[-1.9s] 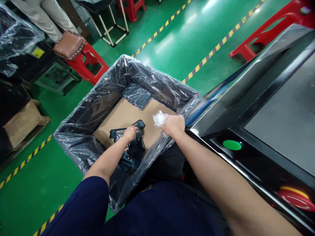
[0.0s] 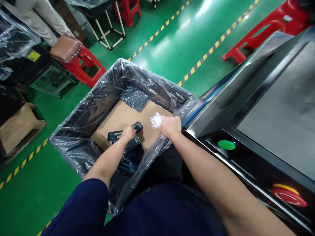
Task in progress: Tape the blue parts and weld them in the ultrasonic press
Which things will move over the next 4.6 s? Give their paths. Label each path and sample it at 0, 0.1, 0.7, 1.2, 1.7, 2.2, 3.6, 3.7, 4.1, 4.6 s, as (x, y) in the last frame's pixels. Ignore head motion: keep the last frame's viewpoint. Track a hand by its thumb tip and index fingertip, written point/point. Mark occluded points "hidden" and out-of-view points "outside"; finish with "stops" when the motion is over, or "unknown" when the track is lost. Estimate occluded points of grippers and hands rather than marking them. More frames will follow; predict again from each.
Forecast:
crumpled wad of clear plastic bags: (157, 121) (157, 121) (157, 121) (158, 123) (159, 123) (159, 123) (155, 133) (152, 141) (145, 162) (148, 151)
clear plastic parts bag: (120, 137) (118, 137) (122, 148) (120, 152) (118, 151) (118, 150) (120, 156) (127, 173) (134, 181) hidden
left hand: (136, 130)/(134, 132) (134, 130)/(132, 133) (111, 137)/(114, 139) (104, 141)/(107, 141) (103, 141)/(106, 140) (102, 140)/(105, 139) (105, 137)/(107, 139) (120, 136)/(122, 138) (136, 136)/(137, 139) (147, 153)/(144, 137)
right hand: (162, 125)/(163, 125) (161, 125)/(163, 125) (162, 126)/(164, 125) (162, 126)/(164, 125) (162, 126)/(164, 125) (161, 127)/(164, 126) (148, 138)/(148, 126) unknown

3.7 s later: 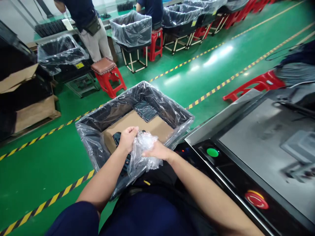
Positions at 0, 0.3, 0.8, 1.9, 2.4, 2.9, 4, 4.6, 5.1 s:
crumpled wad of clear plastic bags: (158, 141) (151, 152) (155, 144) (155, 138) (160, 133) stops
clear plastic parts bag: (136, 156) (140, 163) hidden hidden hidden hidden hidden hidden hidden
clear plastic parts bag: (148, 113) (148, 113) (148, 113) (148, 113) (148, 113) (149, 112) (128, 132) (127, 132) (126, 129)
left hand: (140, 127)/(138, 131) (149, 130)/(147, 135) (155, 144)/(153, 135) (153, 140)/(157, 140) unknown

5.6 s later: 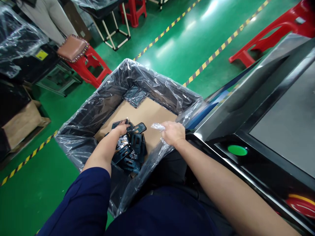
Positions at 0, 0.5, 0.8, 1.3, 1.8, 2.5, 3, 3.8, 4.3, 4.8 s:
clear plastic parts bag: (119, 126) (119, 125) (119, 124) (125, 125) (123, 124) (122, 120) (121, 117) (120, 113) (118, 116) (118, 117)

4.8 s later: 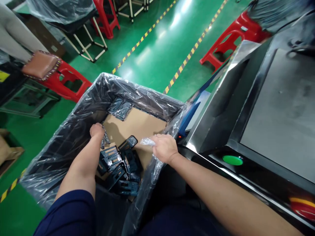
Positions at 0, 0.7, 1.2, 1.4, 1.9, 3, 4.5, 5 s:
crumpled wad of clear plastic bags: (148, 142) (148, 141) (147, 141) (146, 141) (148, 144) (140, 187) (148, 144) (148, 141)
clear plastic parts bag: (103, 136) (102, 161) (90, 163) (86, 166) (80, 175) (132, 190) hidden hidden
clear plastic parts bag: (122, 110) (122, 110) (122, 110) (122, 110) (122, 110) (122, 110) hidden (121, 132)
left hand: (102, 129)/(102, 127) (90, 151)/(95, 151) (80, 165)/(85, 163) (76, 171)/(83, 168) (70, 181)/(78, 179) (138, 162)/(135, 160) unknown
right hand: (154, 146)/(152, 142) (155, 144)/(153, 143) (155, 144)/(153, 142) (155, 146)/(153, 143) (155, 145)/(153, 142) (129, 207)/(127, 176) (156, 146)/(154, 144) (156, 145)/(154, 143)

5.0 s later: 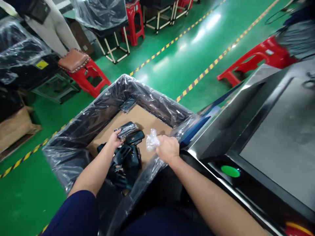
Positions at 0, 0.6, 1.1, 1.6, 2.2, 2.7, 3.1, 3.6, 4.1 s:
clear plastic parts bag: (127, 130) (117, 153) (118, 153) (121, 152) (113, 153) (106, 158) (98, 145) (104, 147) (108, 152)
left hand: (121, 130)/(122, 131) (114, 156)/(109, 143) (127, 149)/(127, 142) (132, 142)/(131, 139) (111, 145)/(112, 147) (100, 143)/(102, 145) (91, 144)/(94, 146) (95, 148)/(97, 149) (99, 151)/(102, 151)

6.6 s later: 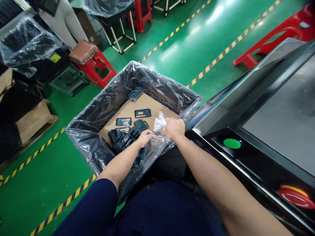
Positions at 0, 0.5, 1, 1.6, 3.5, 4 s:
clear plastic parts bag: (156, 139) (141, 129) (141, 126) (139, 143) (148, 126) (147, 127)
left hand: (153, 135)/(153, 135) (135, 122)/(133, 122) (137, 121)/(134, 120) (135, 132)/(136, 132) (137, 100)/(135, 100) unknown

